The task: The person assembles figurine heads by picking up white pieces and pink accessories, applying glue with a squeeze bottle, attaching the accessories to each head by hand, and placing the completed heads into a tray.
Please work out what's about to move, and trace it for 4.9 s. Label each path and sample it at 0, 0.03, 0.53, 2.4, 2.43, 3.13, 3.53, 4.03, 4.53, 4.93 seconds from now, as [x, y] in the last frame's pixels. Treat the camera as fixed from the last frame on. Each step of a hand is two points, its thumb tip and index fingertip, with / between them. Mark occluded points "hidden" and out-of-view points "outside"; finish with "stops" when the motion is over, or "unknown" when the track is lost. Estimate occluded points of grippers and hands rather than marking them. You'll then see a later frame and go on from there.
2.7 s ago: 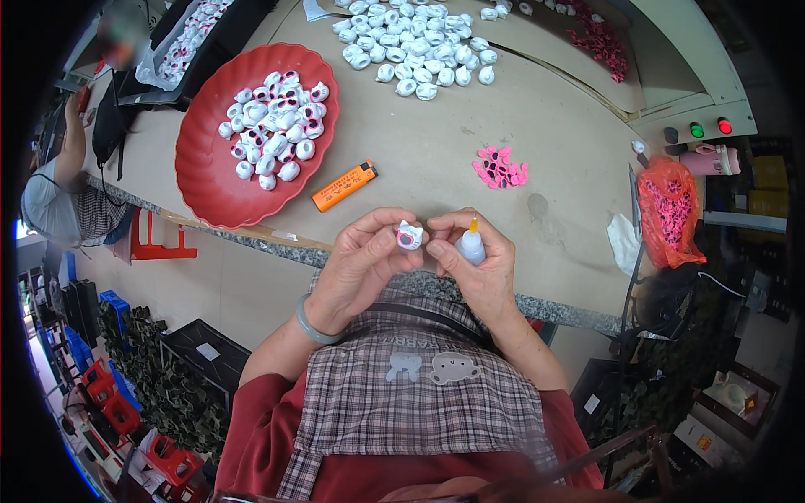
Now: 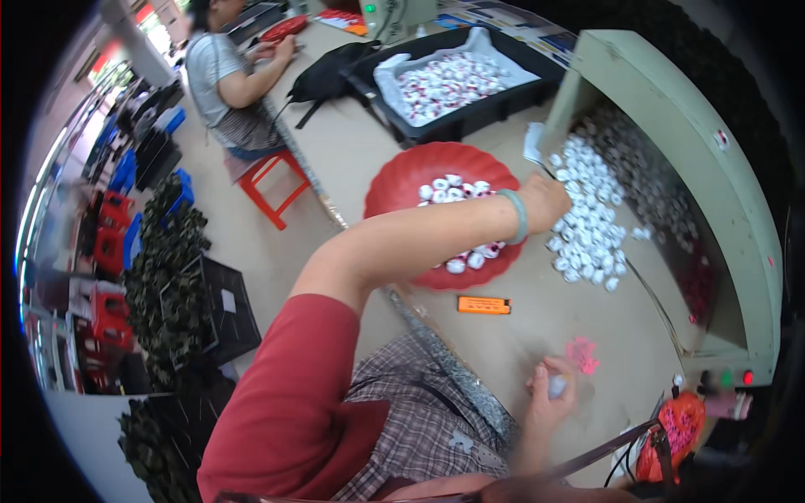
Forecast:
glue squeeze bottle with yellow tip: [556, 385] [558, 384] [557, 374] [552, 376] [552, 375] [548, 374] [549, 374] [549, 373] [547, 371] [556, 376]
left hand: [538, 210]/[541, 207] [542, 212]/[545, 210] [548, 194]/[556, 184] [492, 345]/[508, 327] [493, 344]/[508, 326] [497, 344]/[510, 325] [495, 343]/[511, 328] stops
right hand: [534, 366]/[541, 361] [535, 366]/[542, 361] [537, 356]/[543, 353] [544, 378]/[576, 357] [543, 376]/[576, 356] [534, 375]/[570, 355] [536, 375]/[573, 356] [536, 374]/[572, 356] [533, 372]/[570, 355] [548, 378]/[577, 360]

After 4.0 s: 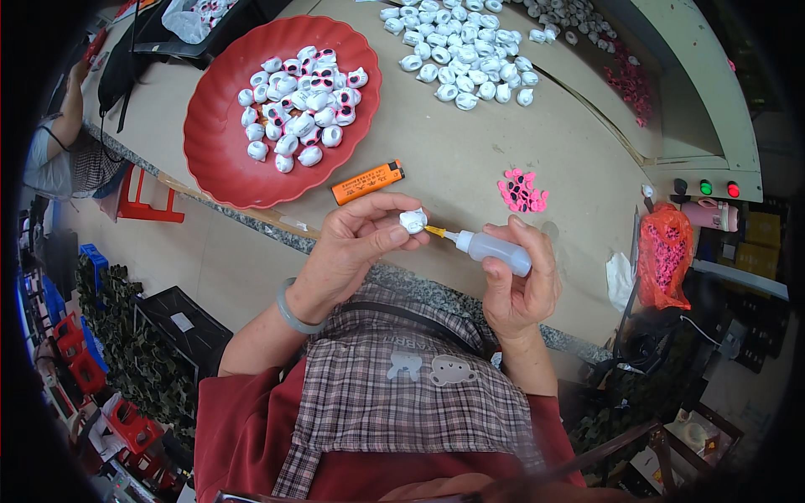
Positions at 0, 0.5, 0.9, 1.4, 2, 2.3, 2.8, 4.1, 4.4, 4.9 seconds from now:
glue squeeze bottle with yellow tip: [492, 249] [488, 247] [504, 248] [503, 247] [499, 244] [517, 234] [558, 220] [534, 214] [536, 222] [496, 248]
white figurine head: [414, 221] [416, 223] [417, 221] [419, 223] [420, 221] [419, 220] [420, 226] [430, 227] stops
tiny pink sunglasses: hidden hidden hidden hidden hidden hidden hidden hidden [486, 216] [442, 244]
left hand: [404, 230]/[416, 202] [406, 230]/[420, 203] [402, 226]/[421, 200] [402, 226]/[425, 203] [402, 221]/[425, 201] [403, 223]/[422, 201] [405, 229]/[422, 206] [415, 233]/[437, 210] [417, 233]/[438, 212] [418, 235]/[432, 216]
right hand: [475, 255]/[515, 217] [470, 252]/[512, 215] [494, 254]/[525, 217] [492, 250]/[524, 214] [489, 249]/[516, 211] [518, 236]/[534, 206] [533, 211]/[545, 203] [500, 202]/[500, 198] [496, 214]/[496, 210] [458, 246]/[462, 240]

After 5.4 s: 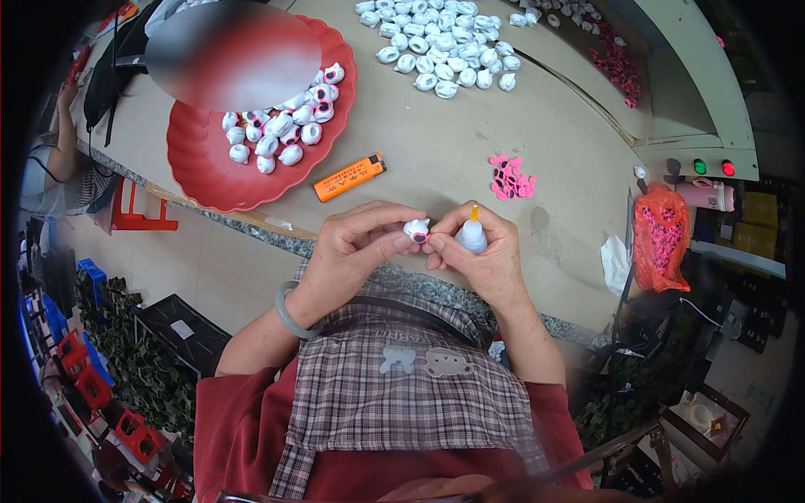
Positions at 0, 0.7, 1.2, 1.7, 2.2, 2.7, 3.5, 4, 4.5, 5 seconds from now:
glue squeeze bottle with yellow tip: [472, 234] [459, 257] [470, 253] [463, 266] [462, 253] [485, 236] [484, 241] [489, 239] [496, 220] [503, 233]
white figurine head: [416, 230] [413, 232] [409, 229] [416, 248] [412, 237] [322, 179] hidden hidden hidden hidden
white figurine head: [425, 82] [425, 82] [425, 82] [425, 82] [425, 82] [425, 82] [420, 130] [417, 160] [408, 209] [409, 216]
tiny pink sunglasses: [421, 238] [415, 240] [412, 239] [415, 257] [413, 247] [321, 186] hidden hidden hidden hidden
left hand: [407, 238]/[423, 215] [411, 242]/[418, 219] [402, 237]/[415, 213] [412, 257]/[418, 232] [408, 247]/[411, 222] [298, 189]/[320, 158] [419, 95]/[429, 83] [426, 172]/[429, 145] [408, 217]/[416, 187] [403, 225]/[416, 195]
right hand: [434, 236]/[438, 236] [417, 246]/[437, 239] [423, 249]/[438, 223] [419, 257]/[431, 237] [417, 249]/[427, 226] [450, 232]/[454, 213] [449, 237]/[450, 223] [486, 232]/[492, 207] [492, 225]/[517, 185] [500, 235]/[523, 197]

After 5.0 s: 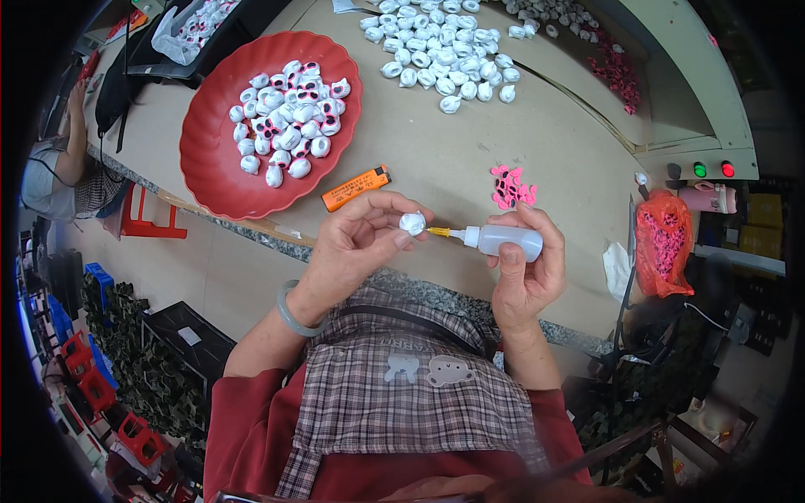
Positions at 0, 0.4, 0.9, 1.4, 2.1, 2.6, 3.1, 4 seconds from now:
glue squeeze bottle with yellow tip: [503, 240] [496, 248] [490, 247] [491, 245] [484, 244] [488, 244] stops
right hand: [499, 242]/[521, 205] [484, 253]/[516, 216] [474, 253]/[508, 215] [476, 252]/[511, 215] [470, 249]/[505, 215] [472, 250]/[507, 216] [474, 251]/[509, 217] [479, 251]/[511, 217]

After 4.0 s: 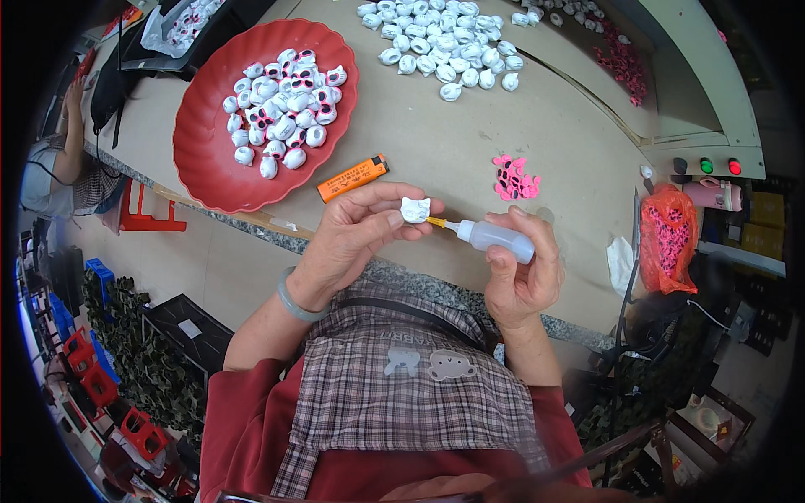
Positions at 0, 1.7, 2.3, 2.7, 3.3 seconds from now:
glue squeeze bottle with yellow tip: [494, 238] [532, 200] [512, 204] [514, 213] [524, 210]
white figurine head: [415, 210] [420, 227] [418, 227] stops
left hand: [400, 211]/[420, 191] [406, 231]/[423, 210] [404, 233]/[421, 210] [400, 232]/[417, 210] [398, 236]/[415, 213]
right hand: [480, 245]/[513, 209] [525, 197]/[532, 180] [512, 207]/[512, 195] [508, 216]/[508, 202] [505, 213]/[506, 198]

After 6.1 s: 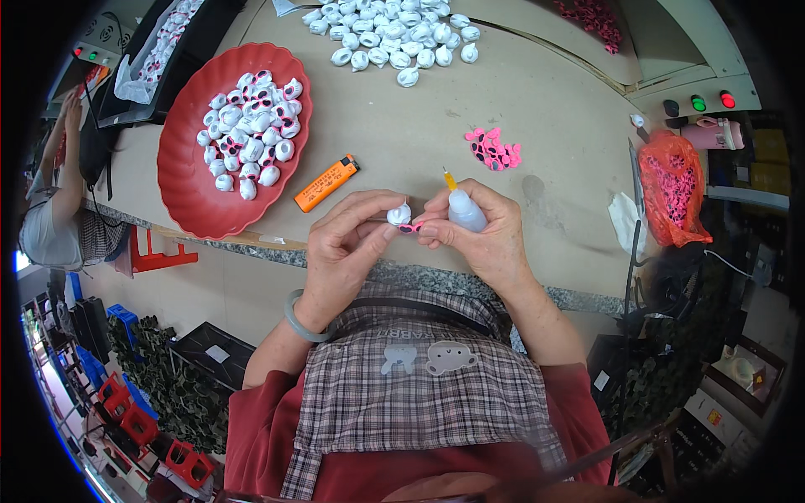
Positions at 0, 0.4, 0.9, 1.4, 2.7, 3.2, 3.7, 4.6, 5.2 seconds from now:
glue squeeze bottle with yellow tip: [464, 209] [466, 212] [455, 218] [452, 217] [461, 215] [495, 195] [498, 202] [510, 195] [493, 216]
white figurine head: [399, 215] [404, 217] [403, 219] [401, 222] [406, 226] [269, 187] hidden hidden hidden
white figurine head: [407, 77] [407, 77] [407, 77] [407, 77] [407, 77] [407, 77] [410, 77] [407, 200] [400, 205]
left hand: [392, 227]/[400, 198] [398, 231]/[406, 204] [402, 230]/[408, 205] [400, 233]/[406, 209] [395, 235]/[407, 207] [279, 193]/[265, 171] [406, 101]/[412, 73] [400, 213]/[406, 179] [400, 220]/[401, 191]
right hand: [426, 220]/[429, 206] [426, 222]/[431, 208] [416, 224]/[431, 209] [409, 229]/[426, 211] [422, 234]/[428, 208] [471, 200]/[465, 187] [471, 207]/[468, 194] [498, 197]/[514, 163] [480, 222]/[507, 185]

